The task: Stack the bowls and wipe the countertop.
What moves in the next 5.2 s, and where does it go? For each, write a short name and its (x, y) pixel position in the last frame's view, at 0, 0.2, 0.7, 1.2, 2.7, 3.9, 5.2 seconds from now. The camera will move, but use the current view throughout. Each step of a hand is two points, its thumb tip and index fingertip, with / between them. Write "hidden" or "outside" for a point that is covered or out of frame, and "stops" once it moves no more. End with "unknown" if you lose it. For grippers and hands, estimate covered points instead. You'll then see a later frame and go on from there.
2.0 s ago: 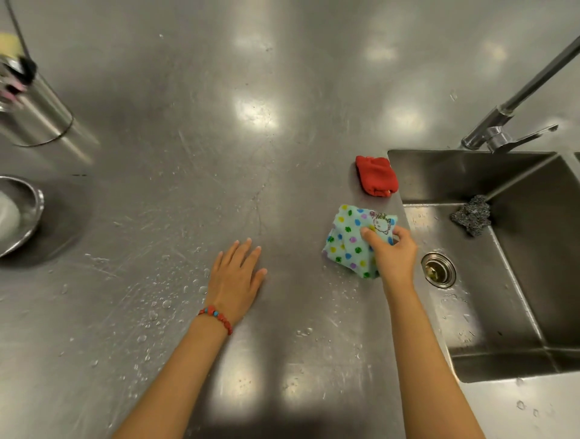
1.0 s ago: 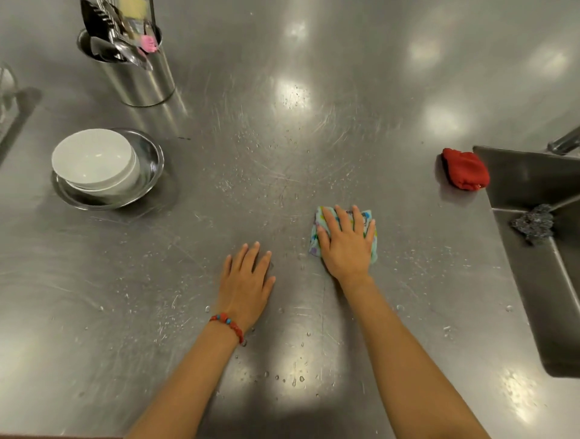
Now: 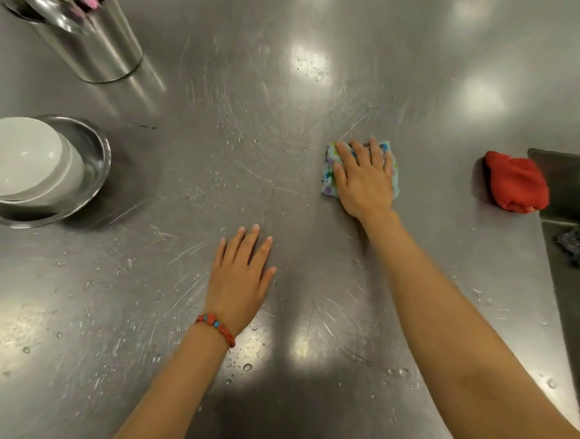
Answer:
polka-dot cloth: (359, 169) (347, 156) (305, 172) (272, 127) (198, 103) (142, 231) (37, 278)
left hand: (268, 271)/(263, 242) (267, 271)/(263, 242) (223, 265)/(215, 248) (223, 270)/(212, 246) (171, 262)/(169, 257) (56, 323)/(68, 297) outside
right hand: (336, 163)/(340, 144) (324, 148)/(329, 130) (279, 170)/(281, 150) (248, 123)/(249, 106) (182, 114)/(176, 92) (119, 251)/(113, 222) (6, 301)/(7, 266)

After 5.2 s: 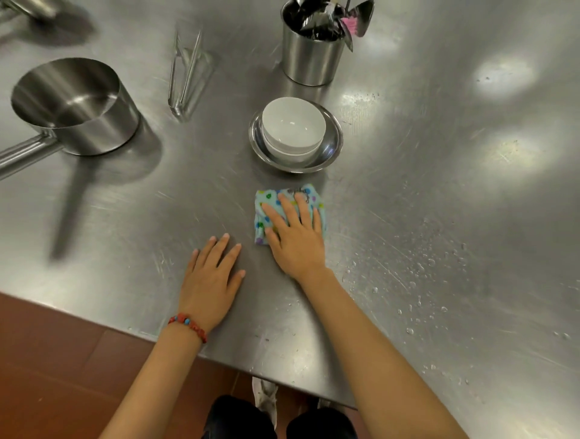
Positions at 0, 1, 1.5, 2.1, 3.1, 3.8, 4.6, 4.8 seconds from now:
polka-dot cloth: (289, 215) (347, 270) (377, 251) (413, 342) (462, 254) (424, 223) (498, 296) (569, 331)
left hand: (242, 268)/(237, 242) (274, 301)/(268, 278) (300, 310)/(295, 285) (354, 320)/(347, 296) (385, 294)/(379, 270) (393, 269)/(377, 252) (421, 292)/(417, 269) (459, 315)/(451, 295)
right hand: (268, 226)/(267, 203) (326, 279)/(333, 252) (354, 257)/(360, 232) (390, 346)/(400, 317) (438, 258)/(444, 236) (404, 234)/(403, 212) (474, 299)/(481, 276) (540, 325)/(557, 307)

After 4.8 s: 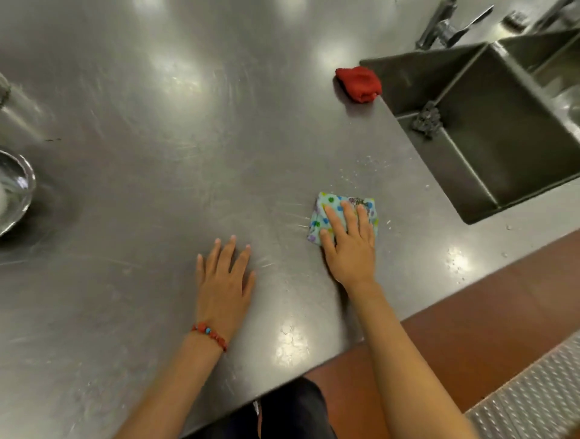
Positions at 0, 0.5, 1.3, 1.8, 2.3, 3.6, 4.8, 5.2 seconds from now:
polka-dot cloth: (343, 219) (356, 261) (432, 233) (366, 203) (342, 168) (381, 194) (381, 177) (380, 175)
left hand: (251, 271)/(246, 254) (271, 277)/(267, 258) (338, 250)/(331, 232) (348, 233)/(330, 226) (342, 214)/(315, 216) (335, 217)/(321, 198) (350, 223)/(338, 202) (306, 256)/(287, 243)
right hand: (324, 228)/(329, 205) (343, 273)/(346, 249) (429, 238)/(425, 220) (369, 209)/(362, 190) (340, 175)/(333, 157) (383, 199)/(376, 177) (381, 187)/(375, 165) (338, 217)/(326, 197)

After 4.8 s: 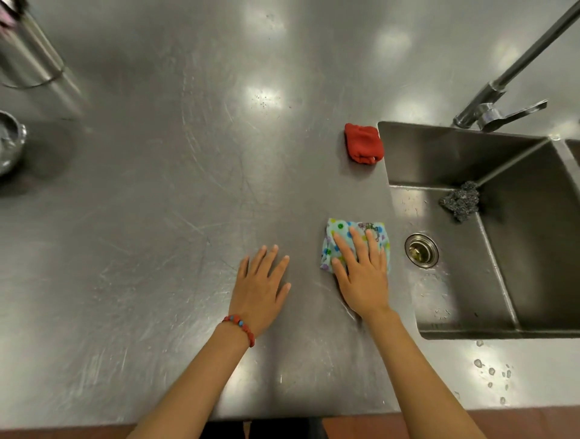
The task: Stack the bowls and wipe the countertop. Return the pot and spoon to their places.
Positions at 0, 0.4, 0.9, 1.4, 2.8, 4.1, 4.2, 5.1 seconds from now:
left hand: (285, 283)/(283, 255) (208, 300)/(202, 279) outside outside outside outside outside outside
right hand: (334, 257)/(337, 232) (259, 273)/(259, 248) outside outside outside outside outside outside

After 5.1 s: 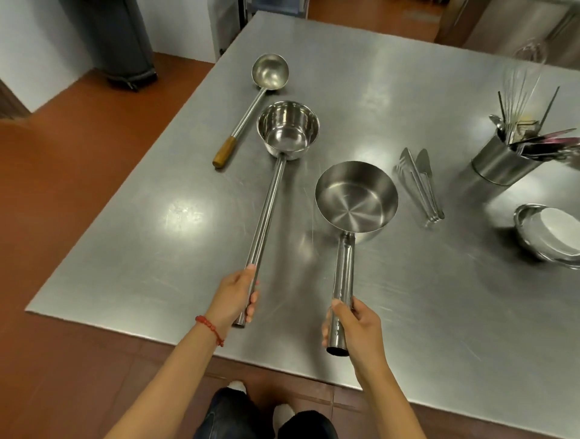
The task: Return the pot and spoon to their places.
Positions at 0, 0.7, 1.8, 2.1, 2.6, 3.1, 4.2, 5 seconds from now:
steel saucepan: (354, 205) (185, 201) outside outside outside outside outside outside
long-handled steel dipper pot: (285, 144) (71, 157) outside outside outside hidden hidden hidden
left hand: (253, 262)/(259, 282) (116, 327)/(135, 348) outside outside outside outside outside outside
right hand: (330, 301)/(331, 309) (230, 302)/(233, 310) outside outside outside outside outside outside

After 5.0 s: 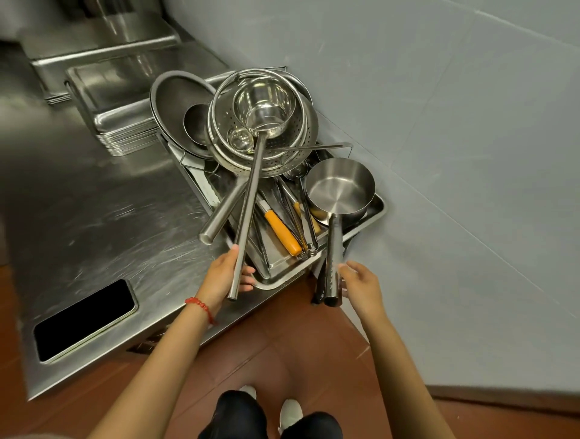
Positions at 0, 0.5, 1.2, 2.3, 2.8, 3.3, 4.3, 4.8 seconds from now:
left hand: (237, 243)/(247, 256) (193, 275)/(195, 266) outside unknown
right hand: (340, 263)/(344, 257) (310, 257)/(319, 237) outside unknown

